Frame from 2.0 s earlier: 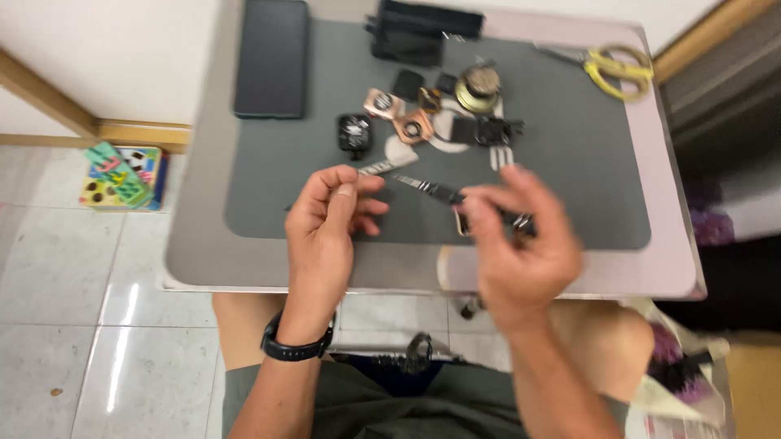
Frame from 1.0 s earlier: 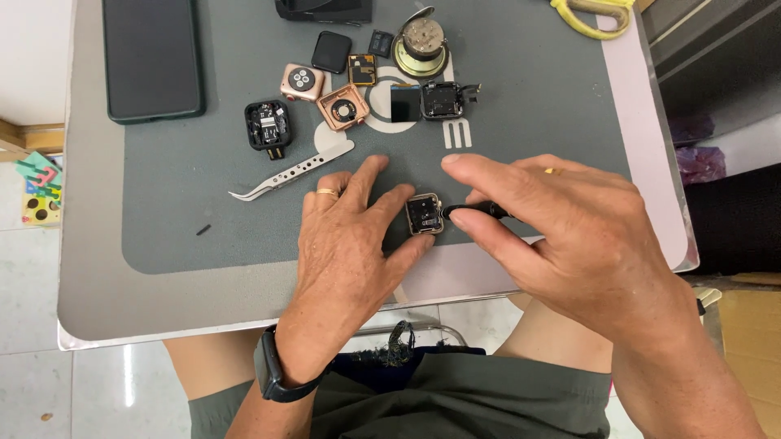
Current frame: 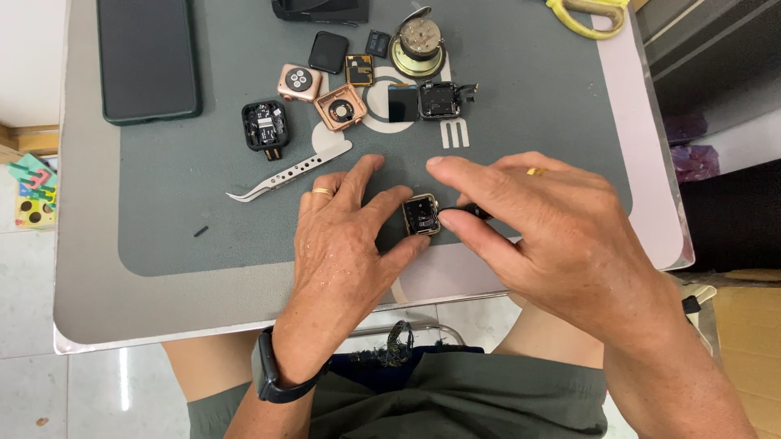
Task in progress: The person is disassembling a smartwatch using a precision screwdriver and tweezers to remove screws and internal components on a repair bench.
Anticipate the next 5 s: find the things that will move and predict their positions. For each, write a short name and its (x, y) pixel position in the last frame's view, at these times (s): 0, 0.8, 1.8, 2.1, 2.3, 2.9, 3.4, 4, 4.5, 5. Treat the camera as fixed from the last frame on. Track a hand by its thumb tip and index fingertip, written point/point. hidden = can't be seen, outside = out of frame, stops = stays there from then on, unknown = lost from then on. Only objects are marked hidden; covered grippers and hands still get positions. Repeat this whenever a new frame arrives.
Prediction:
black precision screwdriver: (477, 211) (448, 212) (441, 208) (435, 208) (440, 206) (453, 204) (437, 207) (438, 215) (446, 213) (447, 218)
left hand: (421, 239)/(407, 194) (417, 238)/(405, 197) (418, 241)/(403, 201) (417, 240)/(404, 203) (416, 240)/(405, 200) (421, 235)/(402, 204) stops
right hand: (446, 202)/(442, 169) (416, 207)/(401, 172) (423, 216)/(377, 167) (429, 213)/(373, 177) (408, 206)/(394, 180) (415, 201)/(436, 190) (437, 209)/(389, 172) (434, 219)/(379, 179) (426, 217)/(397, 189) (449, 226)/(393, 192)

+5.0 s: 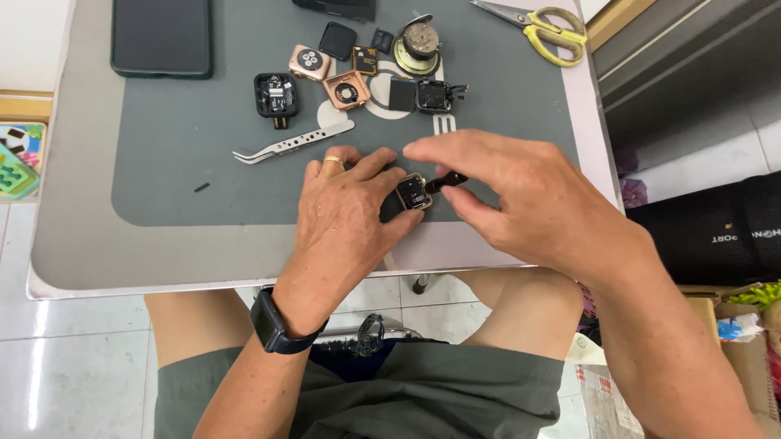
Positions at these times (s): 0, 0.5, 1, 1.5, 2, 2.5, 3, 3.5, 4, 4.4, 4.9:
right hand: (451, 189)/(409, 152) (437, 177)/(421, 148) (438, 184)/(413, 156) (435, 185)/(397, 149) (434, 179)/(403, 141) (433, 181)/(413, 148) (448, 192)/(407, 157) (436, 176)/(430, 151) (440, 184)/(410, 155) (432, 176)/(425, 157) (438, 186)/(396, 146)

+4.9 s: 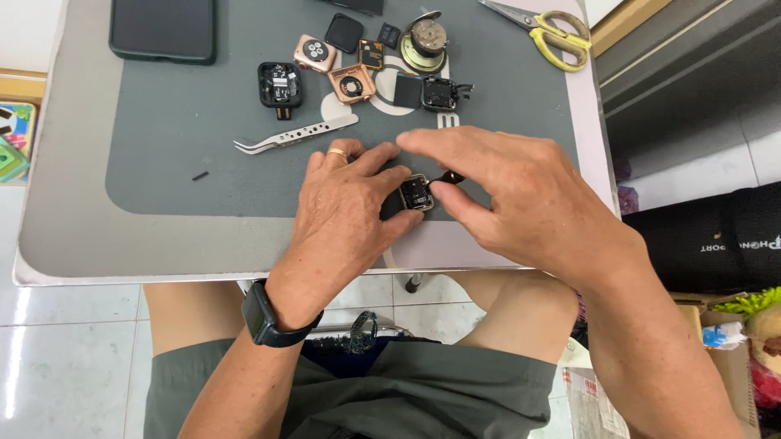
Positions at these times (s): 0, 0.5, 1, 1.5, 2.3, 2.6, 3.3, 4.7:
right hand: (442, 183)/(402, 141) (449, 196)/(424, 120) (466, 180)/(431, 157) (436, 171)/(424, 140) (444, 180)/(423, 152) (438, 178)/(413, 154) (438, 178)/(429, 147) (444, 193)/(402, 144)

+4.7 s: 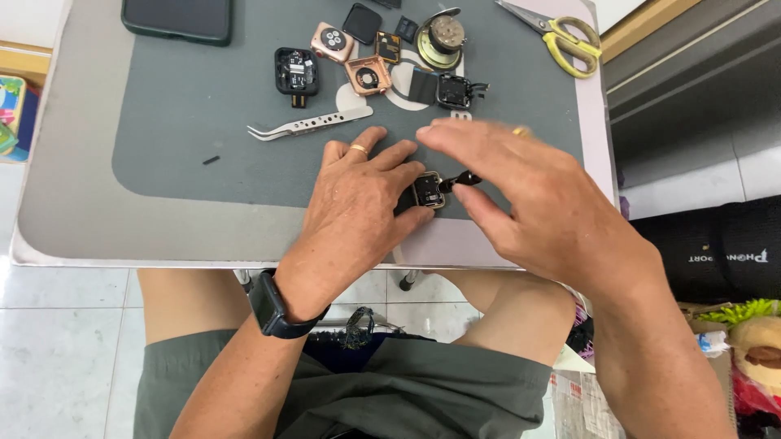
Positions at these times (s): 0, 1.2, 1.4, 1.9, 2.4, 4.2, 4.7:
black precision screwdriver: (467, 178) (480, 176) (479, 180) (481, 174) (478, 175) (483, 180) (485, 179)
right hand: (463, 189)/(426, 138) (463, 167)/(445, 141) (456, 177)/(439, 151) (475, 179)/(444, 139) (451, 172)/(443, 143) (478, 170)/(468, 153) (483, 172)/(456, 142)

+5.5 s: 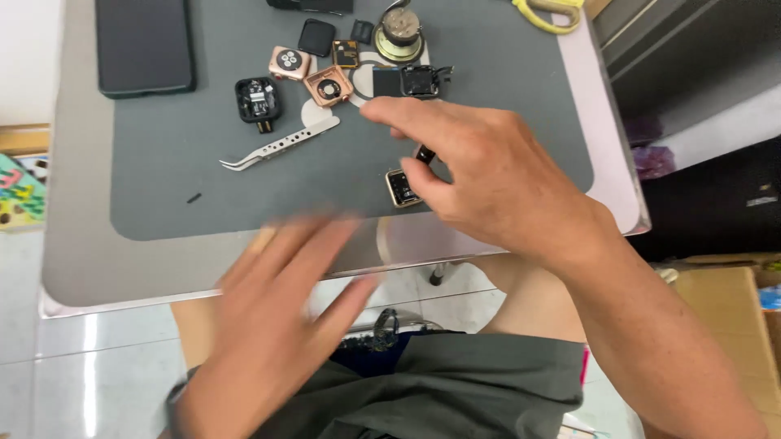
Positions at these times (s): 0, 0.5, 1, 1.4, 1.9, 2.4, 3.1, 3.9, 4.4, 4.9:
black precision screwdriver: (425, 155) (436, 157) (427, 159) (421, 169) (424, 162) (422, 170) (429, 164) (418, 170) (429, 167) (418, 177)
left hand: (369, 277)/(349, 223) (406, 202)/(390, 162) (402, 205)/(385, 169) (400, 204)/(386, 170) (402, 207)/(386, 172) (401, 208)/(388, 171) stops
right hand: (419, 158)/(372, 114) (407, 153)/(395, 131) (420, 164)/(380, 123) (410, 174)/(375, 140) (408, 166)/(379, 135) (401, 172)/(376, 137) (399, 163)/(383, 133) (413, 176)/(367, 141) (408, 167)/(387, 140) (415, 178)/(370, 147)

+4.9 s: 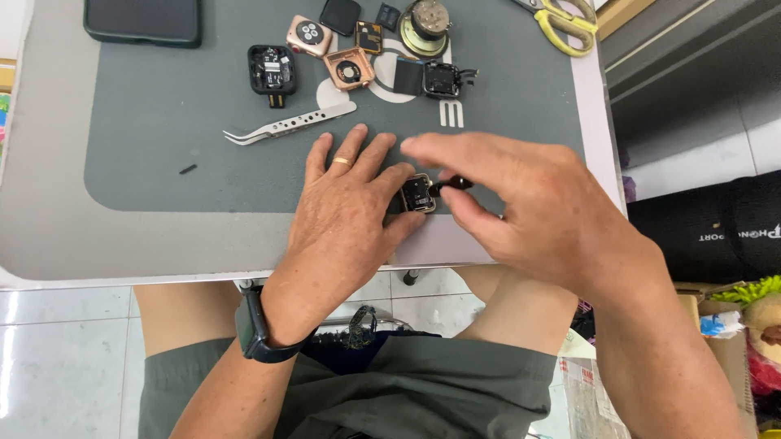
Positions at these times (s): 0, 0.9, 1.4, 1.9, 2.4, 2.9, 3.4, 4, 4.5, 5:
black precision screwdriver: (458, 183) (464, 175) (467, 177) (463, 178) (469, 177) (474, 176) (468, 176) (457, 181) (468, 175) (468, 183)
right hand: (451, 183)/(414, 145) (449, 176)/(419, 138) (440, 169)/(423, 139) (456, 178)/(418, 140) (456, 188)/(430, 124) (461, 184)/(457, 157) (457, 191)/(442, 143) (451, 191)/(408, 133) (445, 177)/(418, 137) (446, 186)/(424, 144)

